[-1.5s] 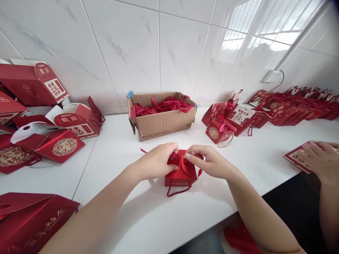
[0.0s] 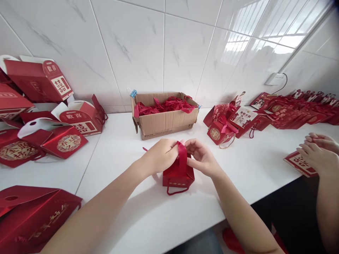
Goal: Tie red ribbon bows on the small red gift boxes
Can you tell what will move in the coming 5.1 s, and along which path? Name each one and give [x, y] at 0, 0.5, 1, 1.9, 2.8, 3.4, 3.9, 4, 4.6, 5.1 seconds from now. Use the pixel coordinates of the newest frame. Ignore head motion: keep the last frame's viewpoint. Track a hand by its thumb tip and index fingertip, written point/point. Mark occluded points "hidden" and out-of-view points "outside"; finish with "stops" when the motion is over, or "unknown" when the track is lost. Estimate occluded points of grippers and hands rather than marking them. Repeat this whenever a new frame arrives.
long red satin ribbon: [182, 153] [184, 149] [173, 133] [181, 125] [184, 114] [192, 118] [183, 112] [182, 112] [186, 115] [185, 112]
left hand: [185, 146]/[174, 156] [181, 143]/[174, 149] [188, 113]/[166, 114] [203, 90]/[181, 98] [200, 78]/[183, 90] [220, 77]/[196, 88] [208, 72]/[189, 82] [204, 71]/[184, 81] [220, 68]/[184, 81] [213, 54]/[181, 72]
right hand: [184, 159]/[184, 150] [172, 161]/[176, 167] [174, 158]/[174, 166] [170, 163]/[170, 166] [188, 157]/[182, 147] [182, 162]/[174, 159] [184, 165]/[178, 163] [184, 165]/[178, 162] [182, 165]/[179, 164] [182, 167]/[183, 166]

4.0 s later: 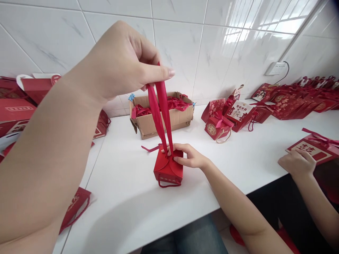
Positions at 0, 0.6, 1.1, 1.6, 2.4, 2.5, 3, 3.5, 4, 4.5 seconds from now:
small red gift box: [169, 168] [168, 168] [168, 169] [168, 168] [165, 171] [165, 171] [163, 170] [172, 168] [167, 164] [167, 160]
long red satin ribbon: [161, 111] [163, 114] [161, 112] [159, 116] [162, 115] [161, 115] [168, 112] [176, 118] [175, 126] [174, 122]
left hand: [174, 75]/[159, 84] [180, 73]/[160, 85] [173, 62]/[153, 78] [172, 70]/[159, 82] [180, 64]/[161, 83] [179, 64]/[162, 83] [183, 66]/[165, 80] [163, 103]/[153, 122] [173, 151]/[167, 159] [164, 128]/[167, 130]
right hand: [176, 159]/[170, 157] [174, 160]/[171, 159] [174, 161]/[175, 160] [177, 162]/[162, 145] [166, 116]/[161, 107] [167, 110]/[162, 103] [158, 116]/[164, 119] [177, 99]/[167, 97] [179, 101]/[167, 117] [172, 115]/[175, 131]

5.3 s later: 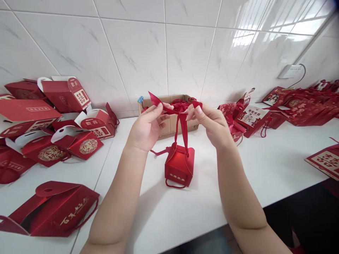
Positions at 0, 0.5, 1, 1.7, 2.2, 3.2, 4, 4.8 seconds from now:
small red gift box: [180, 166] [176, 152] [182, 149] [182, 149] [180, 149] [181, 148] [185, 147] [182, 148]
long red satin ribbon: [181, 116] [177, 127] [182, 134] [183, 138] [180, 139] [182, 140] [188, 139] [182, 139]
short knotted ribbon scrap: [160, 152] [160, 152] [160, 152] [160, 152] [160, 152] [160, 152] [162, 149] [152, 110]
left hand: [164, 103]/[167, 107] [152, 110]/[151, 116] [167, 133]/[157, 129] [176, 149]/[166, 139] [168, 144]/[157, 148] [175, 148]/[164, 144] [161, 161]/[154, 156] [155, 113]/[154, 112]
right hand: [196, 107]/[188, 123] [207, 109]/[204, 123] [210, 120]/[215, 128] [196, 131]/[207, 126] [200, 133]/[211, 127] [188, 132]/[197, 131] [192, 146]/[195, 134] [196, 128]/[198, 131]

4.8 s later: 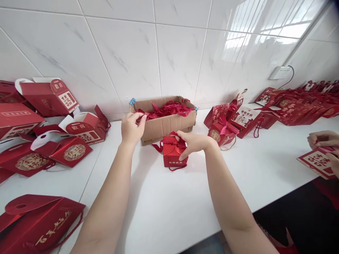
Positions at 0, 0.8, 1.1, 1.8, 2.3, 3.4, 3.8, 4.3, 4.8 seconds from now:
long red satin ribbon: [175, 143] [173, 146] [173, 146] [173, 146] [173, 148] [175, 147] [173, 148] stops
left hand: [146, 116]/[145, 115] [167, 157]/[160, 135] [168, 162]/[163, 136] [164, 143]/[165, 138] [167, 145]/[161, 140] [164, 145]/[159, 151] [156, 147]/[149, 152] [131, 145]/[136, 134] [116, 136]/[116, 126]
right hand: [189, 131]/[192, 133] [183, 165]/[177, 137] [180, 165]/[179, 140] [180, 138]/[188, 143] [176, 143]/[187, 143] [192, 135]/[202, 141] [204, 129]/[202, 137] [207, 127]/[203, 128] [207, 128]/[210, 130]

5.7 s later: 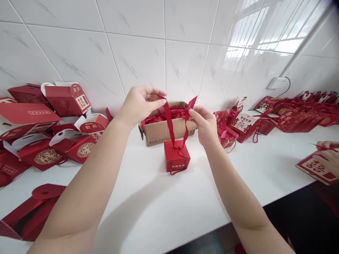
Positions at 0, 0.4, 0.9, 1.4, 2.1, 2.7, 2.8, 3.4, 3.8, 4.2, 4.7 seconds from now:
small red gift box: [177, 156] [177, 156] [177, 156] [177, 156] [178, 157] [175, 163] [175, 163] [176, 162] [183, 158] [182, 159] [181, 165]
long red satin ribbon: [175, 134] [178, 125] [178, 120] [175, 147] [177, 149] [177, 157] [177, 157] [182, 159] [177, 153] [173, 154] [168, 155]
left hand: [167, 102]/[166, 98] [176, 97]/[173, 96] [178, 92]/[177, 94] [143, 121]/[143, 118] [172, 146]/[171, 150] [170, 155]/[165, 159] [171, 157]/[165, 161] [177, 165]/[175, 149] [176, 156]/[171, 153] [176, 155]/[168, 152] [175, 153]/[162, 162]
right hand: [190, 110]/[189, 110] [188, 102]/[189, 104] [184, 102]/[183, 104] [201, 116]/[202, 115] [185, 148]/[184, 151] [184, 159]/[189, 159] [184, 159]/[190, 162] [193, 139]/[189, 145] [192, 146]/[189, 142] [185, 159]/[181, 145] [182, 167]/[178, 149]

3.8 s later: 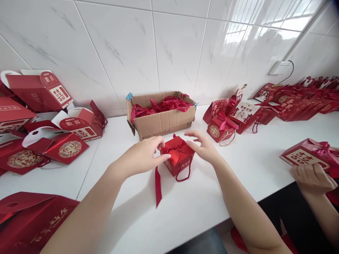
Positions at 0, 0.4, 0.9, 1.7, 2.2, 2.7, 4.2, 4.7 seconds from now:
small red gift box: [177, 155] [177, 156] [175, 163] stops
long red satin ribbon: [171, 150] [166, 151] [161, 153] [172, 150] [173, 157] [171, 140] [169, 148] [170, 144]
left hand: [169, 154]/[164, 151] [169, 152]/[161, 148] [168, 150]/[154, 161] [178, 147]/[179, 144] [178, 146]/[171, 139] [167, 132]/[171, 118] [157, 147]/[159, 151] [171, 148]/[173, 143]
right hand: [187, 141]/[184, 136] [180, 156]/[175, 140] [177, 165]/[172, 145] [181, 142]/[176, 149] [176, 150]/[174, 148] [176, 152]/[171, 153] [178, 148]/[174, 150] [181, 144]/[171, 143]

